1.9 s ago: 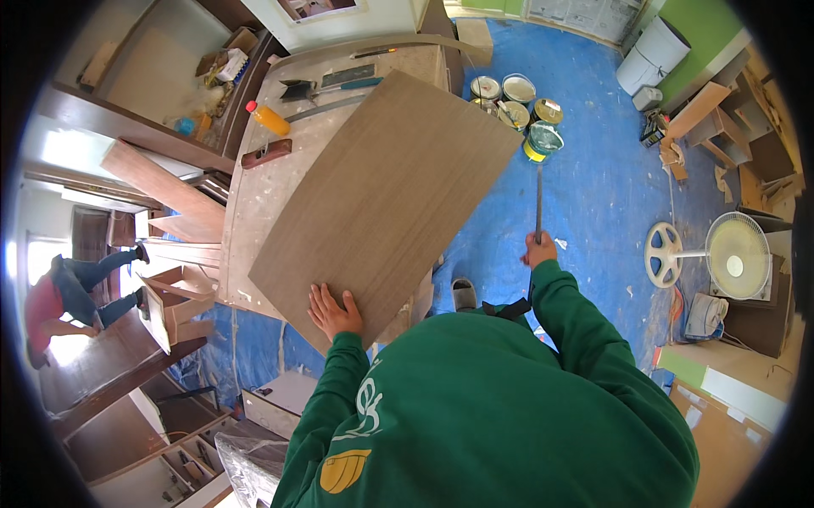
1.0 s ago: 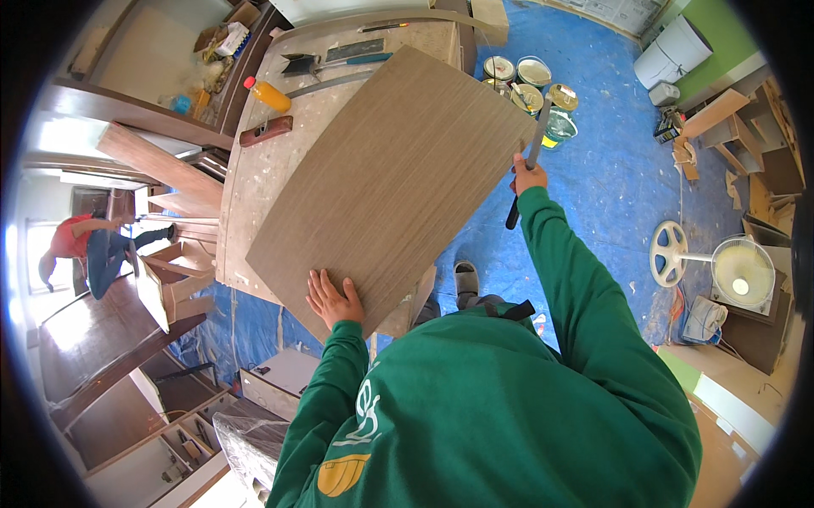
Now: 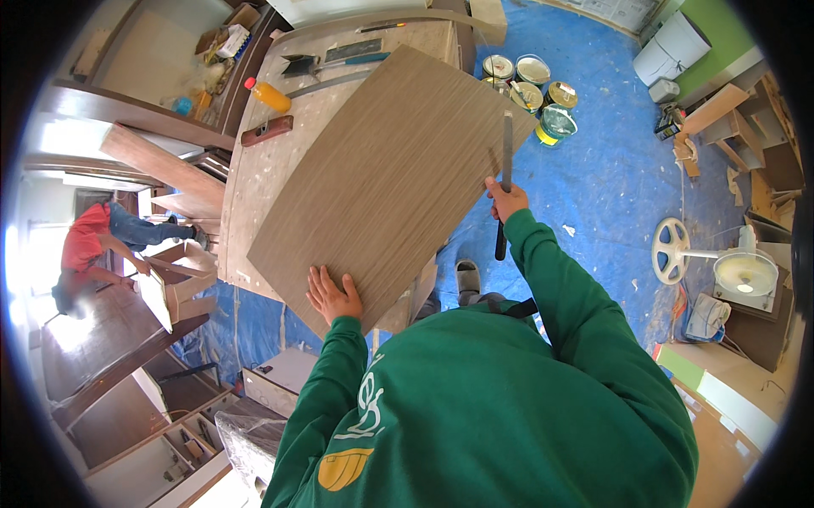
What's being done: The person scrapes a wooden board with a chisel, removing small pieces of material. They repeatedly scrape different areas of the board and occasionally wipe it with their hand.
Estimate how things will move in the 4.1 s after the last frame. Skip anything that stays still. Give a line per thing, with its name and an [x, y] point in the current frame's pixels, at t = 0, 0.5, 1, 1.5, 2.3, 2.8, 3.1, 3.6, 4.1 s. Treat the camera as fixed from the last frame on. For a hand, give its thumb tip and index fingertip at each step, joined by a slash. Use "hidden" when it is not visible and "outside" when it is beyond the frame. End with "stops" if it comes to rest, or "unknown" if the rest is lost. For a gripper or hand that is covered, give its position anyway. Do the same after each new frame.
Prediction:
long flat metal file with black handle: [506, 182] [489, 204] [500, 222] [502, 273] [486, 338] [520, 325] [526, 339] [535, 331] [590, 319]
right hand: [487, 179]/[492, 195] [465, 208]/[476, 214] [489, 222]/[490, 230] [509, 252]/[493, 274] [492, 346]/[475, 358] [510, 364]/[498, 369] [512, 375]/[501, 380] [520, 376]/[508, 381] [561, 330]/[559, 342]

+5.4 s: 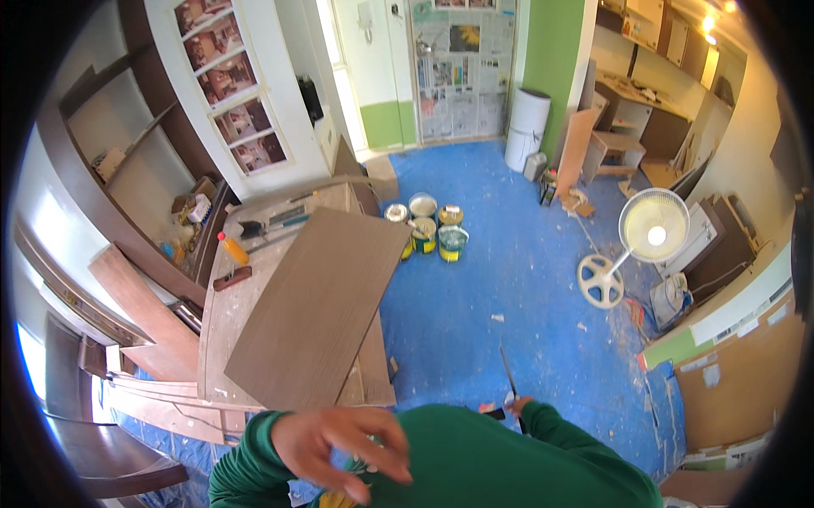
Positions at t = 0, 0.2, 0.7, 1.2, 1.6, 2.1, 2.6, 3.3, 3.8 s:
long flat metal file with black handle: [514, 390] [514, 403] [519, 404] hidden hidden hidden [508, 390] [432, 339] [414, 280]
left hand: [352, 493]/[396, 483] outside [367, 483]/[381, 474] outside outside outside [103, 178]/[98, 177] [351, 254]/[347, 247] [346, 247]/[347, 245]
right hand: [499, 408]/[508, 410] [505, 422]/[516, 416] [506, 427]/[516, 425] [504, 407]/[513, 405] [505, 407]/[513, 407] [520, 418]/[528, 417] [505, 400]/[512, 412] [419, 349]/[421, 350] [405, 280]/[405, 284]

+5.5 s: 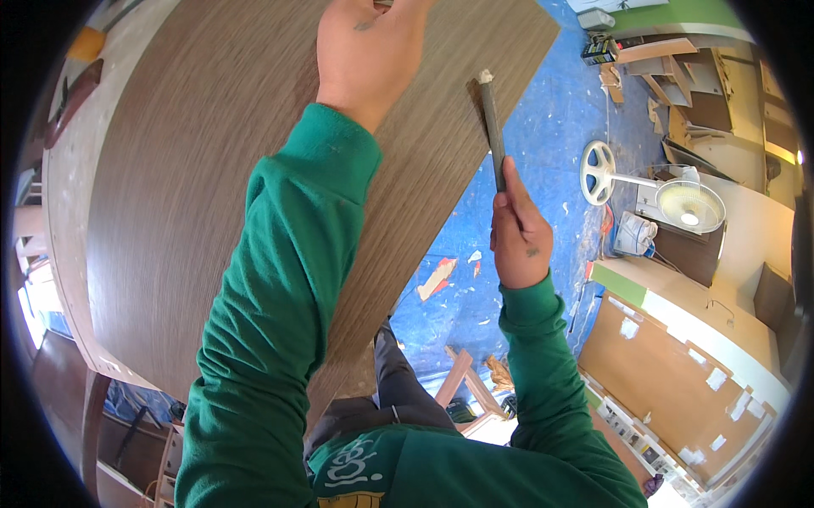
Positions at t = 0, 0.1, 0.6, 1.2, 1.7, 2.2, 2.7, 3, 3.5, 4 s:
long flat metal file with black handle: [500, 178] [495, 197] [516, 141] [503, 224] [489, 224] [494, 239] [498, 219] [490, 153] [499, 153] [496, 178]
right hand: [491, 217]/[498, 180] [491, 226]/[497, 188] [515, 162]/[517, 132] [492, 253]/[504, 210] [489, 249]/[495, 212] [498, 268]/[504, 232] [501, 246]/[505, 206] [498, 197]/[498, 157] [505, 201]/[504, 164] [503, 207]/[503, 166]

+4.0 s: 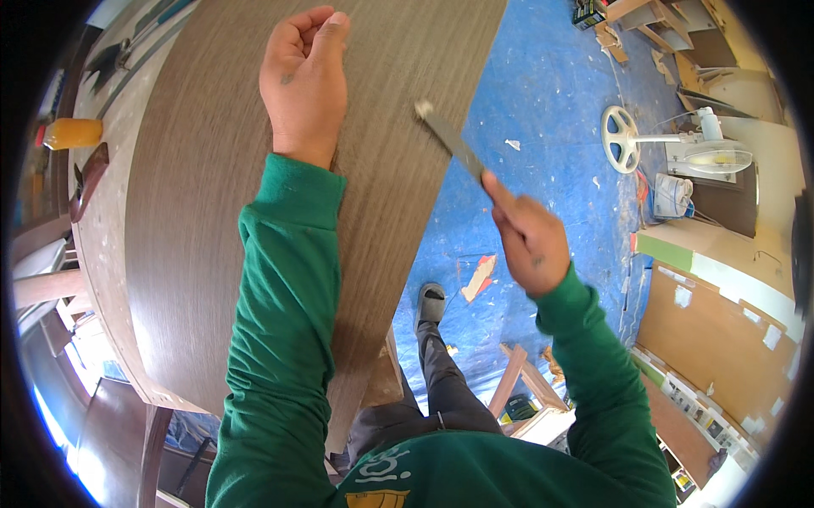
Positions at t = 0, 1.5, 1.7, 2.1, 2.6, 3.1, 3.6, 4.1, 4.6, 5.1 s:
long flat metal file with black handle: [482, 177] [484, 151] [499, 96] [483, 262] [476, 258] [477, 247] [463, 207] [463, 180] [472, 198] [468, 232]
right hand: [498, 204]/[483, 163] [496, 181]/[481, 140] [508, 133]/[502, 97] [493, 291]/[485, 254] [486, 282]/[472, 248] [486, 274]/[469, 236] [480, 253]/[464, 216] [485, 234]/[468, 194] [487, 249]/[474, 212] [480, 252]/[465, 214]

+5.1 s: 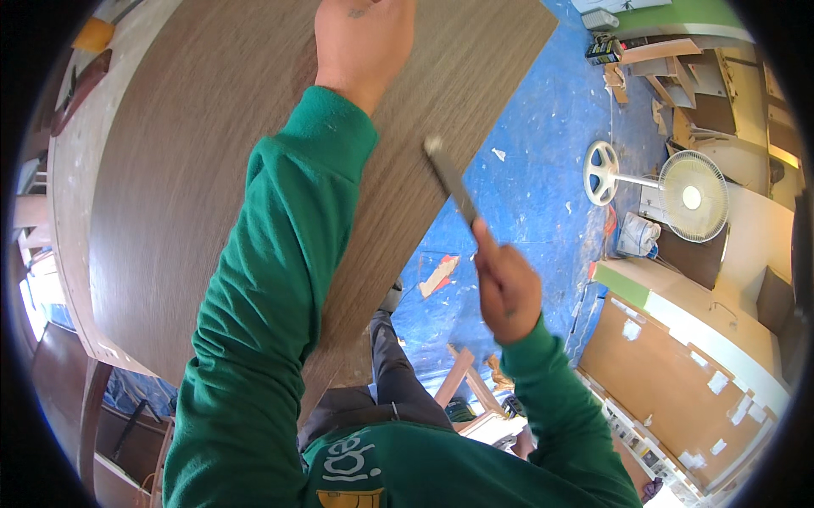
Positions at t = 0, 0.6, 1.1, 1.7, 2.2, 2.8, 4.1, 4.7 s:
long flat metal file with black handle: [474, 222] [492, 162] [487, 135] [469, 211] [472, 187] [500, 344] [496, 319] [513, 316]
left hand: outside outside outside outside outside outside [284, 421]/[275, 413] [374, 351]/[365, 293]
right hand: [479, 245]/[478, 205] [496, 209]/[494, 168] [490, 192]/[490, 147] [486, 231]/[481, 186] [486, 230]/[482, 185] [492, 357]/[497, 337] [488, 336]/[476, 325] [494, 327]/[492, 334]

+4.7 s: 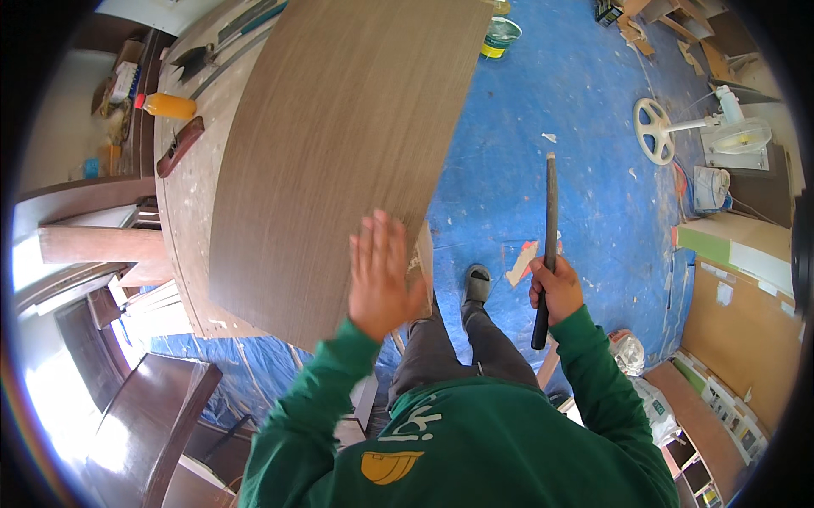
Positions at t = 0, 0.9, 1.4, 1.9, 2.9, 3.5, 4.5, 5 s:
long flat metal file with black handle: [551, 250] [557, 248] [554, 282] [555, 263] [500, 235] [496, 185] [478, 151] [486, 176]
left hand: [428, 284]/[410, 230] [416, 335]/[426, 312] [503, 256]/[515, 227] [396, 117]/[383, 98] [321, 67]/[345, 69] [320, 67]/[347, 65] stops
right hand: [535, 262]/[537, 270] [547, 285]/[541, 278] [551, 326]/[551, 320] [539, 302]/[545, 299] [502, 271]/[505, 277] [506, 223]/[514, 237] [497, 198]/[509, 215] [492, 211]/[507, 224]

